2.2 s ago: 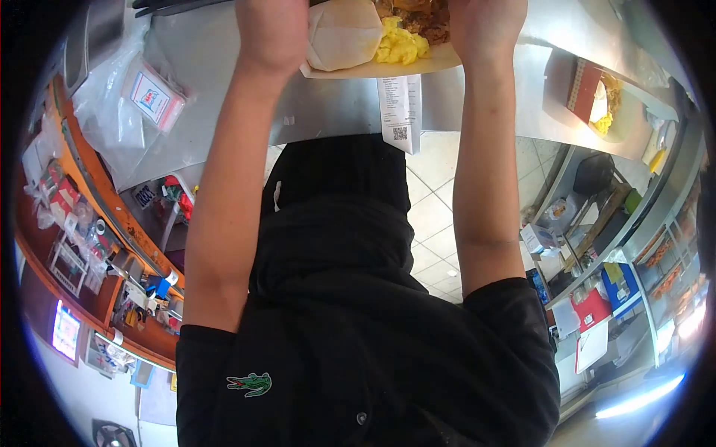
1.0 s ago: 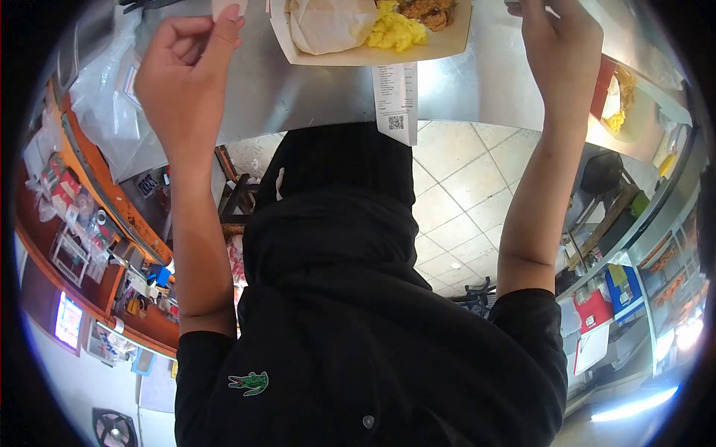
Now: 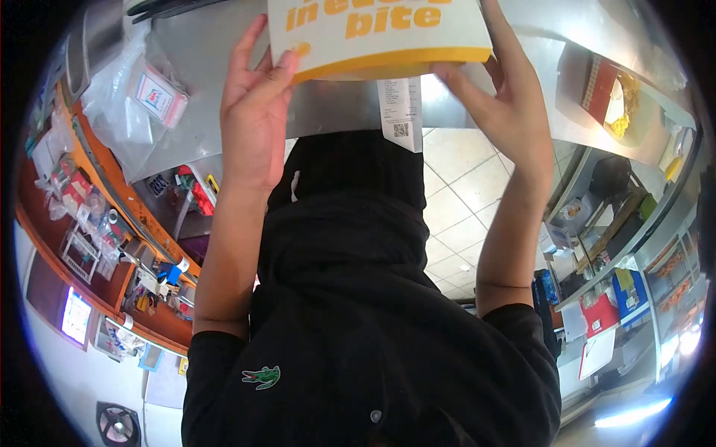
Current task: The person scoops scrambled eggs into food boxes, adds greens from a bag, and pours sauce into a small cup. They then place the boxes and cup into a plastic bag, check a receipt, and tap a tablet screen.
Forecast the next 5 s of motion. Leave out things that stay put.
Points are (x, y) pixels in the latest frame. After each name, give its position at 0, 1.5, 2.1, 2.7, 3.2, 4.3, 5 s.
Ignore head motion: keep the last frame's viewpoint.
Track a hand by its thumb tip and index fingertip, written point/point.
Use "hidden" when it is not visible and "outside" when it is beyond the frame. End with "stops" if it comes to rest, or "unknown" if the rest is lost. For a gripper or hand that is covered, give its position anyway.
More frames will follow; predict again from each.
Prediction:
white takeaway box with orange lettering: (378, 31) (345, 15) (395, 6) (371, 9) stops
white takeaway box with orange lettering: (615, 103) (615, 103) (615, 103) (607, 84) (598, 89) (595, 93) (599, 86)
left hand: (292, 56)/(265, 23) (362, 60)/(357, 12) (374, 64)/(351, 19) unknown
right hand: (427, 51)/outside outside (402, 59)/(424, 67) (681, 120)/(680, 125) (676, 123)/(668, 107) (662, 155)/(666, 138) (636, 168)/(657, 150)

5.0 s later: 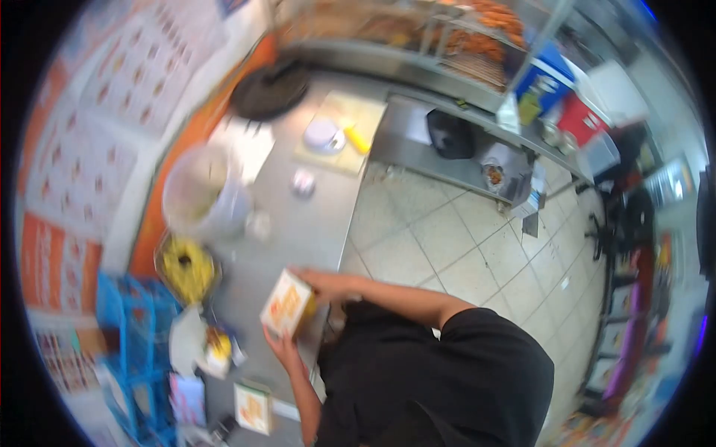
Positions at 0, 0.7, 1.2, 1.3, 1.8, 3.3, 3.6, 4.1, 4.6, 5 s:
white takeaway box with orange lettering: (288, 304) (292, 301) (300, 316) (301, 325) (301, 348) (298, 352) (290, 359) (246, 406) stops
left hand: (285, 330)/(266, 321) (308, 324)/(286, 310) (313, 341)/(292, 327) (313, 351)/(292, 339) (312, 372)/(286, 362) (308, 373)/(282, 366) (296, 391)/(264, 378) (246, 431)/(228, 423) outside outside
right hand: (308, 302)/(291, 280) (318, 312)/(297, 299) (323, 325)/(301, 314) (323, 334)/(300, 325) (238, 404)/(235, 402) (309, 364)/(318, 368) (311, 372)/(317, 369) (248, 396)/(245, 379) (222, 419)/(217, 409) outside/(215, 445)

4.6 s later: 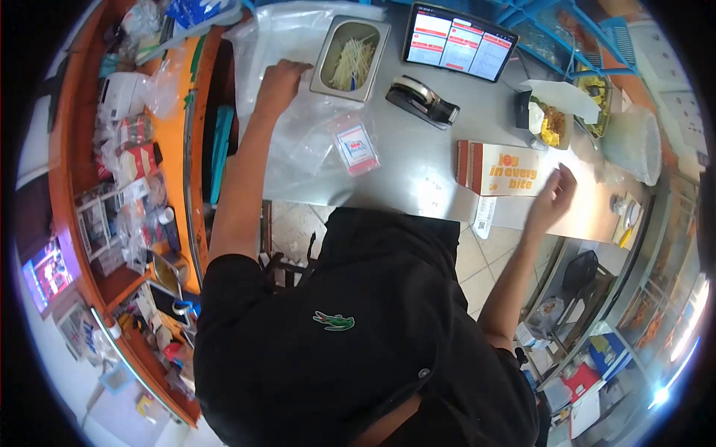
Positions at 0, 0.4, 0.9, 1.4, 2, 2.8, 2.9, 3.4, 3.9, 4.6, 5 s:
white takeaway box with orange lettering: (509, 170) (509, 170) (509, 170) (509, 170) (509, 170) (509, 170) (509, 170) (509, 170) (509, 170) (500, 134) (396, 179)
clear plastic carrier bag: (293, 101) (295, 102) (272, 69) (419, 121) (577, 300) (572, 345) (574, 350) (577, 350) (563, 312) (413, 197) (401, 183)
small steel pan of ties: (350, 58) (349, 58) (372, 54) stops
left hand: (296, 77)/(306, 68) (305, 71)/(303, 70) (196, 13)/(208, 7) (310, 64)/(340, 23) (642, 256)/(616, 263) (588, 323)/(592, 324) (595, 326)/(599, 327) (594, 325)/(602, 325) (565, 289)/(582, 283) (389, 209)/(369, 179) (362, 193)/(363, 176)
right hand: (543, 168)/(549, 159) (356, 83)/(372, 82) (381, 81)/(393, 81) (496, 155)/(454, 109) (564, 313)/(567, 303) (558, 357)/(555, 361) (556, 364)/(556, 367) (565, 366)/(570, 367) (574, 317)/(583, 311) (507, 171)/(516, 118) (410, 212)/(401, 155)

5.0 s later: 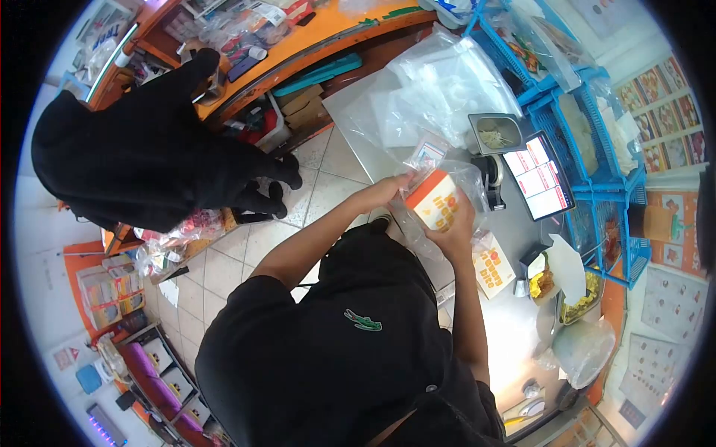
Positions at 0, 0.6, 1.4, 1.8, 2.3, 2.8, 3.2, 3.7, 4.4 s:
white takeaway box with orange lettering: (491, 265) (504, 267) (531, 271) (446, 226) (476, 241) (517, 284) (531, 314) (540, 329) (542, 297)
white takeaway box with orange lettering: (439, 201) (449, 216) (487, 252) hidden hidden hidden hidden hidden hidden
printed paper receipt: (445, 294) (445, 294) (445, 294) (445, 294) (458, 286) (505, 323) (518, 343) (506, 318) (461, 278)
clear plastic carrier bag: (439, 207) (440, 205) (476, 248) (461, 226) (468, 243) (520, 286) (533, 317) (547, 341) (522, 275)
left hand: (414, 183)/(419, 179) (413, 175)/(414, 140) (428, 189)/(437, 176) (429, 196)/(436, 166) (474, 257)/(496, 221) (517, 259)/(532, 225) (538, 290)/(552, 264) (551, 290)/(561, 265) (541, 229)/(547, 202)
right hand: (427, 228)/(464, 187) (459, 253)/(468, 208) (529, 278)/(570, 238) (436, 242)/(463, 208) (471, 298)/(467, 301) (506, 326)/(525, 316) (514, 353)/(542, 341) (504, 327)/(527, 318) (455, 290)/(490, 280)

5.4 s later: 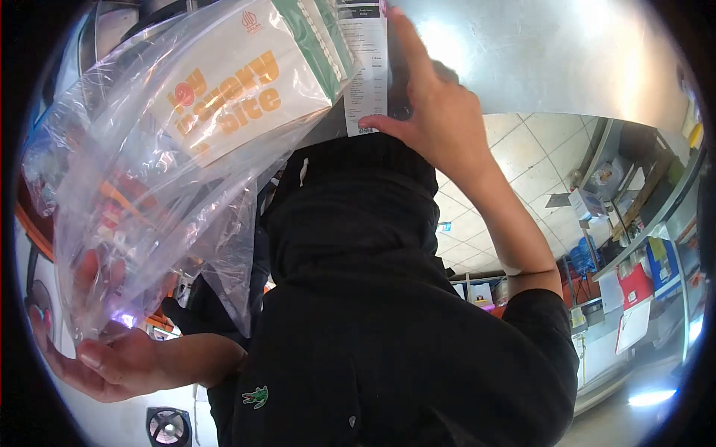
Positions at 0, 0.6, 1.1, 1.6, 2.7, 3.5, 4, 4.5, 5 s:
left hand: (70, 352)/(38, 299) (138, 165)/(144, 159) (170, 128)/(171, 127) (172, 128)/(173, 126) (171, 127)/(172, 126) (165, 129)/(171, 126) (98, 151)/(89, 139) (102, 109)/(93, 108) (94, 119)/(91, 126)

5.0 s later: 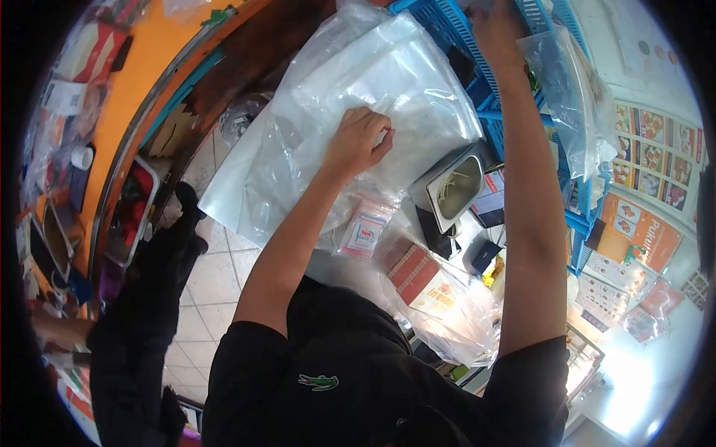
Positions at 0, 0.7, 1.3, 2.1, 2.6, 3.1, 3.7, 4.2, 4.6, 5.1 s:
clear plastic carrier bag: (447, 307) (447, 307) (447, 307) (447, 307) (447, 307) (452, 303) (450, 304) (466, 336) (479, 340) (450, 313)
crumpled clear plastic gloves: hidden hidden (526, 131) (532, 333) (463, 320) (474, 347) (476, 354) hidden hidden hidden
left hand: (390, 134)/(386, 130) (334, 118)/(342, 98) (376, 131)/(384, 117) (505, 357)/(540, 314) (466, 332)/(487, 302) (467, 352)/(491, 335) (468, 356)/(492, 343) (465, 359)/(482, 357) (474, 358)/(492, 362) (453, 306)/(458, 299)
right hand: (484, 4)/outside (516, 94)/(516, 87) (524, 167)/(532, 166) (539, 336)/(547, 332) (471, 319)/(474, 309) (461, 276)/(457, 268) (453, 277)/(451, 271) (481, 342)/(487, 332) (496, 358)/(501, 357) (460, 367)/(467, 363)

